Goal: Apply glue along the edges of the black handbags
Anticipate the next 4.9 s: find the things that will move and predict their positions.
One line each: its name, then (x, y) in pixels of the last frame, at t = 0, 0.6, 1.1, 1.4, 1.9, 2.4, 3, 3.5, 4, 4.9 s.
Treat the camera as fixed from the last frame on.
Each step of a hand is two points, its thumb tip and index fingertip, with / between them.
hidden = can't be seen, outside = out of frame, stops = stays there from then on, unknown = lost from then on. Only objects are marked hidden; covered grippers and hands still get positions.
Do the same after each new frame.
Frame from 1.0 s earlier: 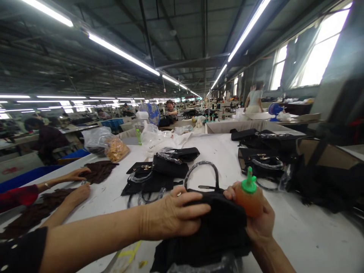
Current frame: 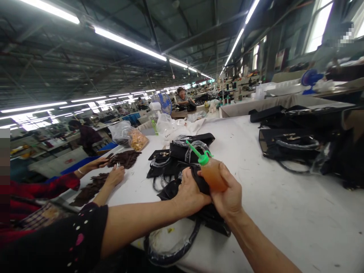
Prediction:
black handbag: (196, 209) (204, 197) (213, 197) (217, 195) (218, 191) (225, 193) (221, 199) stops
amber glue bottle with green nozzle: (213, 174) (233, 166) (246, 166) (254, 164) (309, 195) (299, 196) (291, 197) (291, 197) (289, 198) (289, 202)
right hand: (221, 164)/(211, 163) (241, 155)/(234, 154) (254, 157)/(246, 154) (263, 156)/(255, 152) (320, 185)/(304, 180) unknown

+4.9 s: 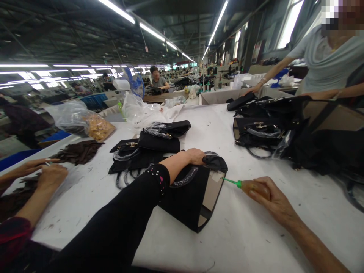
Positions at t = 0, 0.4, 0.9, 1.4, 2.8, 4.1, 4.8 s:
black handbag: (193, 193) (194, 192) (195, 192) (194, 193) (195, 196) (185, 201) (180, 208)
amber glue bottle with green nozzle: (254, 189) (252, 204) (250, 208) (248, 218) (251, 224) (245, 231) (244, 241)
left hand: (208, 165)/(204, 164) (208, 164)/(204, 164) (208, 165)/(204, 164) (208, 165)/(204, 164) (206, 167)/(204, 164) (190, 171)/(189, 164) (181, 184)/(180, 177)
right hand: (251, 191)/(254, 185) (250, 202)/(250, 196) (247, 210)/(248, 203) (248, 221)/(247, 211) (247, 223)/(249, 214) (242, 230)/(245, 224) (241, 238)/(242, 230)

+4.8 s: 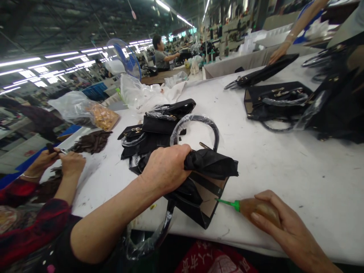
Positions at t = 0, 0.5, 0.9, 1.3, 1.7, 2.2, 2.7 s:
black handbag: (191, 186) (189, 190) (187, 191) (185, 193) (185, 200) (183, 204) (181, 207)
amber glue bottle with green nozzle: (258, 212) (259, 214) (259, 218) (256, 228) (259, 226) (257, 232) (256, 238)
left hand: (189, 163)/(187, 157) (183, 169)/(187, 160) (183, 169)/(186, 162) (182, 173)/(186, 165) (179, 176)/(187, 168) (174, 177)/(186, 170) (175, 179)/(185, 172)
right hand: (254, 209)/(255, 202) (255, 215)/(256, 205) (255, 219)/(256, 209) (253, 225)/(252, 215) (255, 225)/(255, 214) (254, 232)/(253, 220) (253, 238)/(252, 224)

